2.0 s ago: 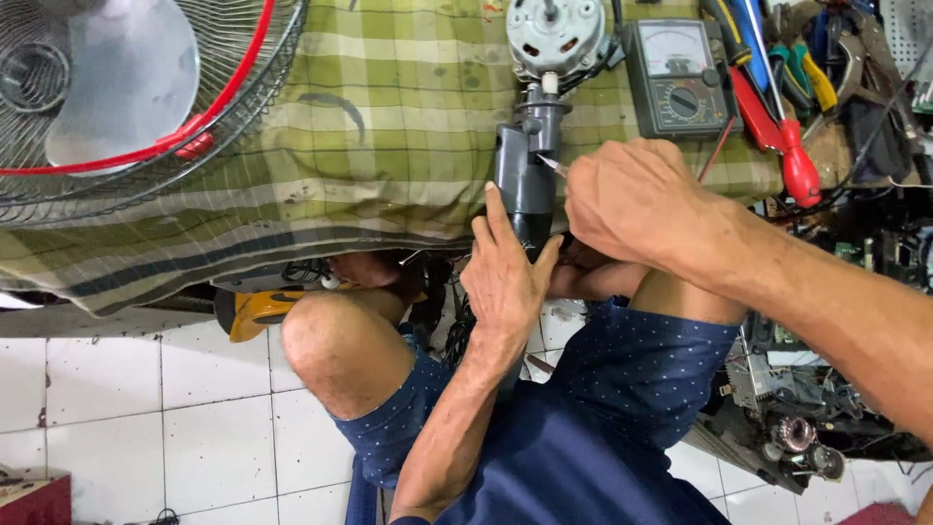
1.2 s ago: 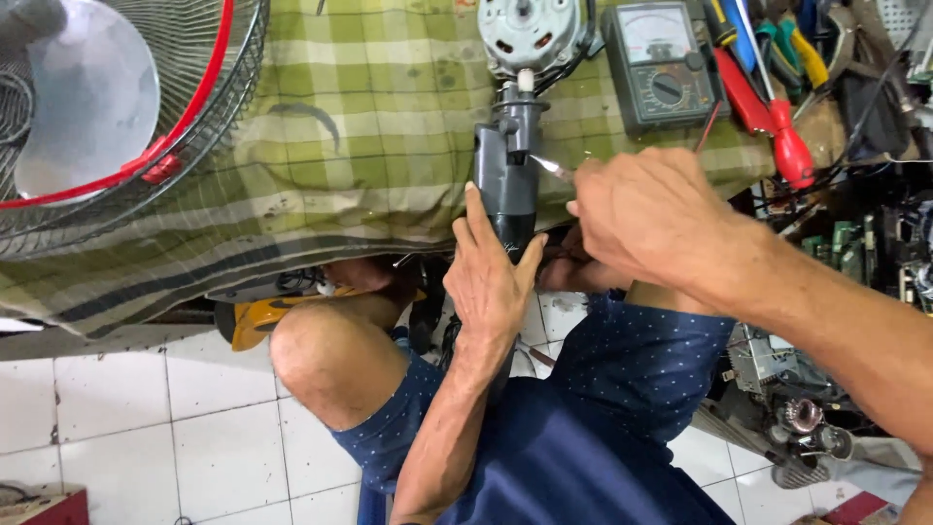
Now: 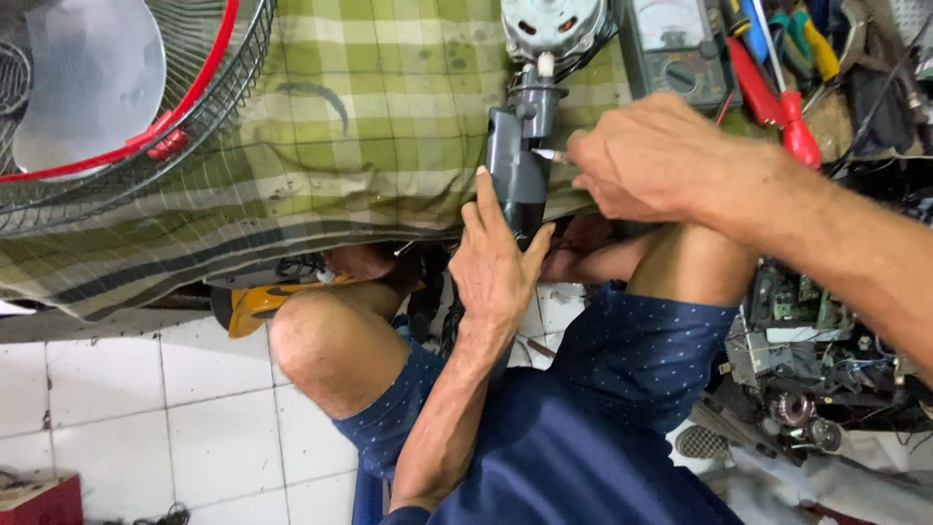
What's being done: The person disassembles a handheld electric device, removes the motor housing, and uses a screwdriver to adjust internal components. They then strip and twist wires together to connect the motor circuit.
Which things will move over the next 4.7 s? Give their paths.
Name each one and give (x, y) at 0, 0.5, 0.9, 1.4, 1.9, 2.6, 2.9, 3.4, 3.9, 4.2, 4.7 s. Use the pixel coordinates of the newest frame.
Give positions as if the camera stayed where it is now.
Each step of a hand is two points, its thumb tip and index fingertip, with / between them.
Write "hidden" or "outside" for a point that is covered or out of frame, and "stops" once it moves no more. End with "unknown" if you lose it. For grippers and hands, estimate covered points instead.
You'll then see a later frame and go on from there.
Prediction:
grey and black fan neck column: (520, 197) (475, 203) (484, 182) (458, 186) (362, 140) (330, 133) (331, 145) (321, 153) (330, 156) (346, 146) (352, 115)
silver fan motor with gearbox: (554, 17) outside outside outside outside outside outside outside outside (496, 4) outside
small pointed metal tool: (551, 155) (796, 29) hidden hidden hidden hidden hidden hidden hidden hidden hidden
left hand: (552, 224)/(479, 171) (489, 185)/(440, 137) (519, 162)/(422, 103) (480, 170)/(440, 90) (401, 149)/(389, 66) (394, 143)/(397, 63) (408, 136)/(390, 69) (404, 146)/(397, 72) (411, 143)/(395, 71) (412, 142)/(394, 74) (429, 120)/(391, 57)
right hand: (572, 183)/(623, 192) (771, 40)/(817, 48) (509, 7)/outside (458, 37)/(463, 40) (597, 1)/outside outside (453, 25)/(456, 6) (446, 42)/(444, 35) (453, 60)/(445, 20) outside outside

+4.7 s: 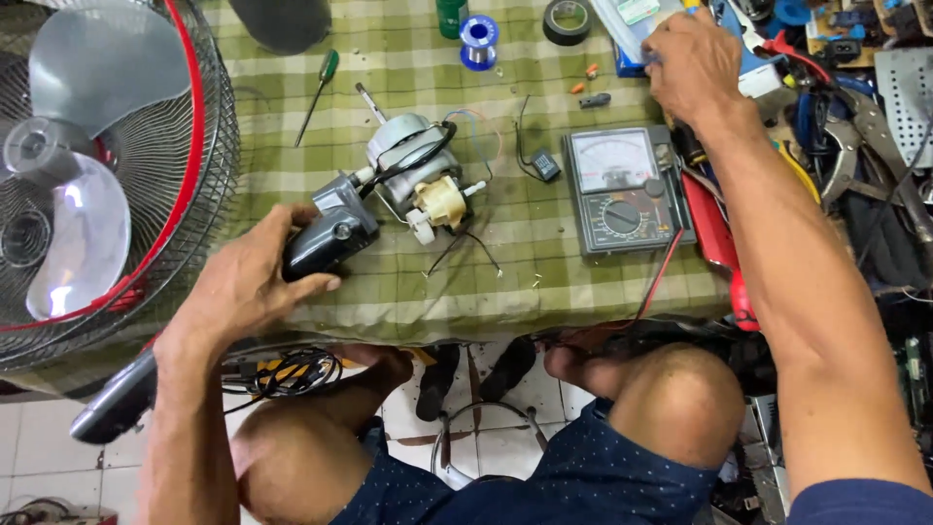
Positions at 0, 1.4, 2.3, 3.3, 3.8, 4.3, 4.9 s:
silver fan motor with gearbox: (415, 165) (421, 180) (406, 164) (424, 182) (422, 182) (429, 176) (420, 170)
thin motor lead wires: (484, 143) (484, 143) (484, 143) (496, 176) (514, 198) (522, 187) (517, 207)
left hand: (336, 282)/(309, 226) (466, 230)/(448, 165) (433, 184)/(424, 136) (436, 191)/(428, 149) (435, 194)/(428, 154) (422, 178)/(423, 162) (462, 214)/(474, 206)
right hand: (649, 68)/(647, 48) (476, 235)/(486, 233) (432, 207)/(446, 184) (479, 188)/(490, 171) (514, 209)/(516, 208) (515, 215)/(509, 196) (493, 243)/(508, 246)

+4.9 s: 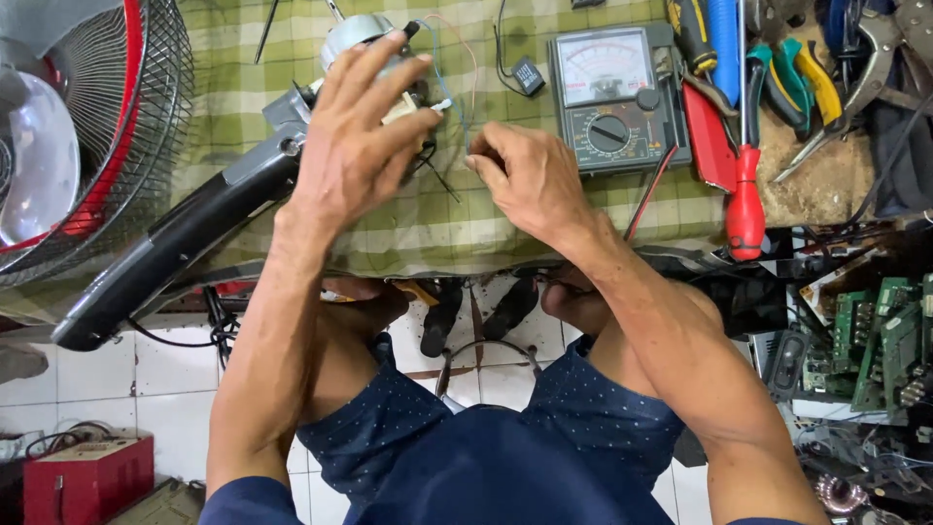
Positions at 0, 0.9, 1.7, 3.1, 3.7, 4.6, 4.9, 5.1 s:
thin motor lead wires: (466, 99) (476, 95) (422, 121) (427, 81) (393, 84) (393, 80) (378, 85) (378, 85)
left hand: (425, 123)/(439, 113) (444, 125)/(470, 112) (445, 135)/(447, 133) (477, 130)/(484, 133) (477, 130)/(480, 135) (468, 139)/(480, 134) stops
right hand: (466, 160)/(483, 163) (478, 162)/(487, 169) (470, 144)/(475, 134) (498, 129)/(498, 124) (506, 134)/(490, 103) (490, 130)/(484, 135) stops

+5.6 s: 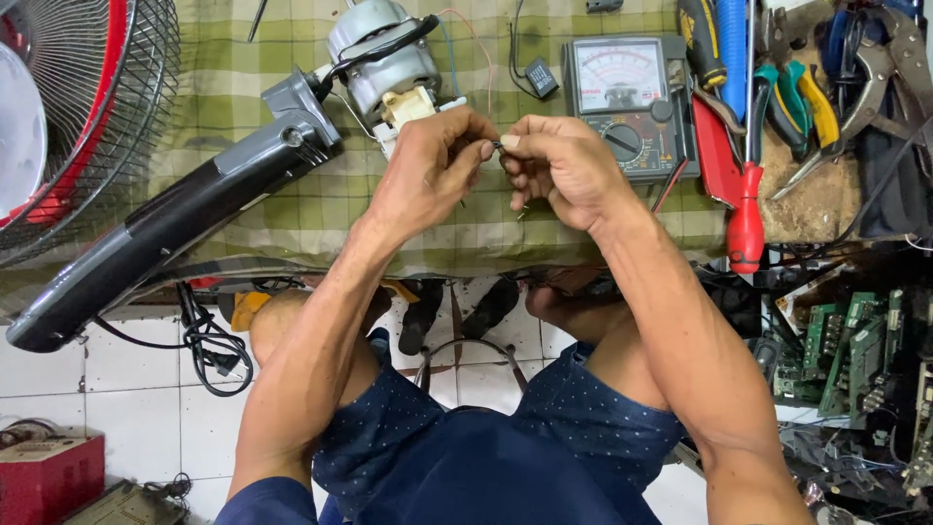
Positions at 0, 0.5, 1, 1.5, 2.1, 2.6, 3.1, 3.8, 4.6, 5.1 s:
right hand: (506, 139)/(504, 147) (506, 147)/(494, 125) (539, 134)/(539, 128) (511, 141)/(503, 140) (510, 157)/(509, 150) (501, 159)/(502, 159) (510, 153)/(510, 161) (497, 141)/(498, 141) (501, 129)/(504, 138) (504, 133)/(502, 135)

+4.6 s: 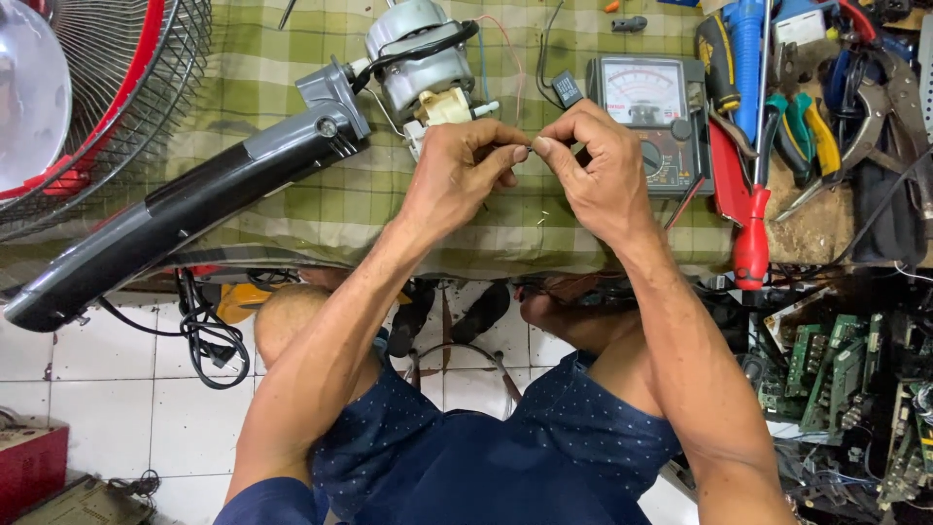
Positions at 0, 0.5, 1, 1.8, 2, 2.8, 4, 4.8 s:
orange wire nut: (612, 7) (612, 7) (612, 7) (612, 7) (612, 7) (612, 7) (612, 7) (566, 86)
left hand: (520, 148)/(532, 143) (514, 145)/(528, 144) (516, 149)/(531, 146) (512, 144)/(526, 145) (504, 149)/(517, 145) (503, 144)/(515, 146) (500, 152)/(516, 149) (499, 139)/(506, 128)
right hand: (537, 134)/(538, 143) (540, 138)/(538, 140) (540, 137)/(536, 147) (528, 142)/(535, 145) (524, 132)/(523, 149) (537, 128)/(530, 158) (518, 147)/(521, 164) unknown

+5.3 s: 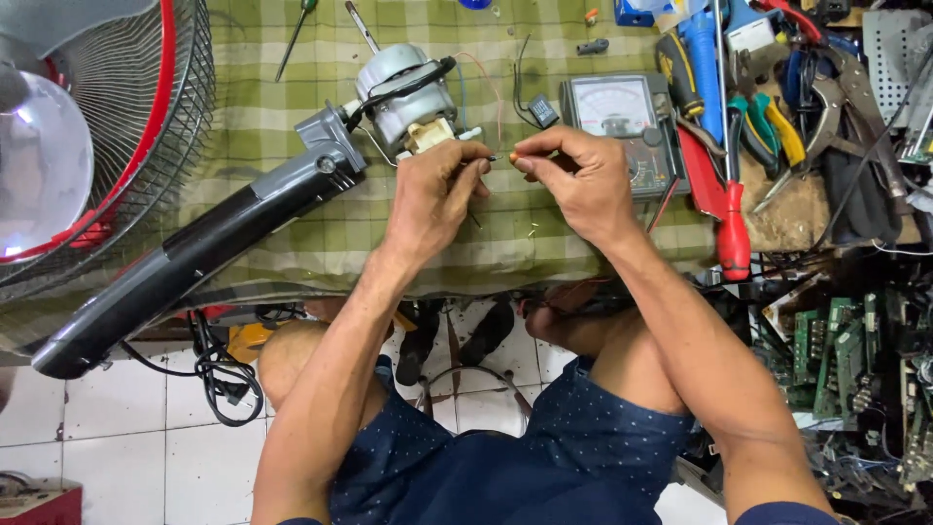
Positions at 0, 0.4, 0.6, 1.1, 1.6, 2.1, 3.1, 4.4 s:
right hand: (517, 157)/(514, 148) (503, 155)/(501, 153) (504, 152)/(500, 161) (499, 156)/(502, 157) (508, 151)/(510, 176) (501, 156)/(508, 180) (506, 144)/(509, 180) (514, 140)/(514, 171)

